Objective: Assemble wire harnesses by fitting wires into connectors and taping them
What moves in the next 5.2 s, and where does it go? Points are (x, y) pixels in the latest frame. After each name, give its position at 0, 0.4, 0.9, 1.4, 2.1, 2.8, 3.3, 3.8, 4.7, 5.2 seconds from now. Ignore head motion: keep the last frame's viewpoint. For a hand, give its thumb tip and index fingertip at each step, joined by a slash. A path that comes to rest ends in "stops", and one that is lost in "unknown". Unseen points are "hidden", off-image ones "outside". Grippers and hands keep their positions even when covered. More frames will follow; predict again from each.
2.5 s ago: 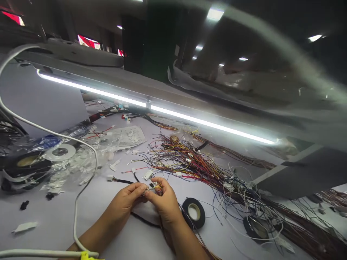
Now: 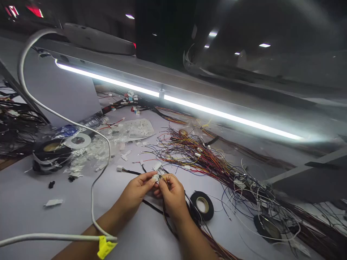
left hand: (150, 181)/(150, 176) (150, 183)/(150, 177) (147, 179)/(148, 177) (147, 179)/(148, 181) (147, 179)/(148, 176) (149, 183)/(149, 179) (145, 179)/(145, 178) (146, 182)/(147, 180) (148, 181)/(148, 184) (148, 182)/(150, 177)
right hand: (153, 181)/(154, 187) (152, 181)/(153, 187) (157, 180)/(153, 185) (154, 181)/(154, 185) (155, 182)/(156, 186) (151, 185)/(152, 190) (154, 182)/(152, 180) (153, 181)/(152, 186) (148, 187)/(149, 185) (155, 186)/(158, 190)

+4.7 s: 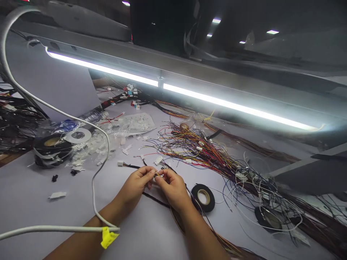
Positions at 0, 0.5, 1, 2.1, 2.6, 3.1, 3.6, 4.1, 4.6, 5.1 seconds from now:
wire harness with connectors: (156, 178) (160, 180) (160, 181) (158, 179) (158, 178) (161, 183) (160, 184) stops
left hand: (149, 174)/(149, 177) (149, 176)/(151, 171) (148, 176)/(150, 170) (149, 175)/(149, 171) (146, 173)/(147, 167) (144, 173)/(142, 166) (146, 173)/(147, 165) (149, 174)/(151, 169) (148, 175)/(148, 174) (150, 178)/(150, 175)
right hand: (149, 181)/(150, 178) (156, 179)/(159, 183) (157, 177)/(158, 183) (152, 176)/(152, 181) (152, 175)/(152, 176) (158, 174)/(156, 169) (155, 175)/(155, 175) (154, 180)/(154, 183) (156, 179)/(153, 184) (154, 181)/(151, 184)

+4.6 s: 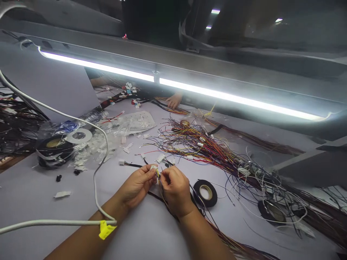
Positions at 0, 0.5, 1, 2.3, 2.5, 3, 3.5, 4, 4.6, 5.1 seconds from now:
right hand: (157, 176)/(154, 181) (155, 178)/(152, 181) (155, 178)/(152, 180) (161, 181)/(158, 183) (160, 181)/(158, 183) (161, 182)/(159, 185) (161, 181)/(159, 185) (161, 182)/(158, 187) (157, 179)/(154, 184) (156, 179)/(152, 182)

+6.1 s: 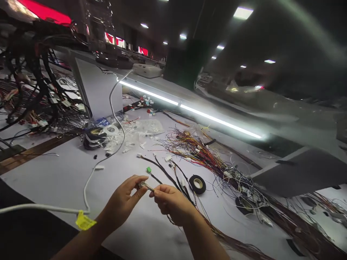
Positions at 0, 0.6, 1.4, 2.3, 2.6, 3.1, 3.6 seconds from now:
wire harness with connectors: (179, 189) (191, 203) (192, 202) (178, 207) (183, 199) (171, 199) (185, 194)
black tape roll: (197, 184) (199, 185) (204, 187) (163, 181) (160, 180) (149, 200) (148, 201)
left hand: (139, 189)/(140, 181) (147, 186)/(144, 186) (149, 187)/(145, 188) (150, 188)/(148, 190) (147, 191)/(147, 194) (145, 186)/(145, 185) (145, 182)/(146, 186)
right hand: (147, 194)/(145, 199) (197, 190)/(192, 184) (208, 189)/(205, 184) (163, 191)/(158, 190) (160, 185)/(156, 181) (151, 192)/(145, 177) (148, 202)/(144, 180)

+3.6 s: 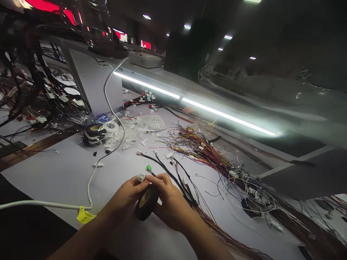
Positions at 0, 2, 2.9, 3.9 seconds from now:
wire harness with connectors: (187, 196) (184, 189) (185, 188) (192, 197)
black tape roll: (147, 202) (182, 200) (190, 217) (205, 197)
left hand: (143, 183)/(144, 186) (166, 191)/(170, 189) (162, 179)/(163, 177) (172, 189)/(172, 187)
right hand: (147, 203)/(142, 180) (173, 196)/(171, 187) (179, 206)/(175, 200) (189, 197)/(186, 191)

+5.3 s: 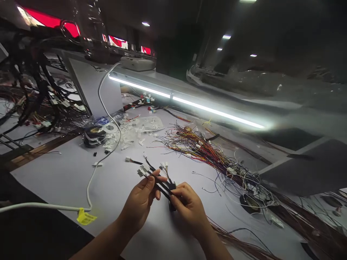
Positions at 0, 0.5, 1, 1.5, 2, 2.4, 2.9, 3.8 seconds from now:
wire harness with connectors: (165, 188) (173, 194) (174, 191) (176, 195) (176, 196) (177, 198) (179, 201) (184, 198)
black tape roll: (172, 199) (175, 199) (176, 200) (176, 203) (175, 204) (174, 209) (170, 214) (179, 222)
left hand: (146, 180)/(151, 175) (148, 179)/(152, 179) (163, 190)/(164, 187) (168, 196)/(168, 204) (169, 200)/(168, 207) (169, 198)/(168, 206) (168, 224)/(174, 196) (175, 197)/(179, 200)
right hand: (165, 199)/(162, 200) (172, 210)/(171, 206) (175, 204)/(170, 204) (173, 208)/(173, 213) (171, 208)/(173, 222) (178, 206)/(178, 213) (177, 205)/(176, 214) (179, 207)/(175, 213)

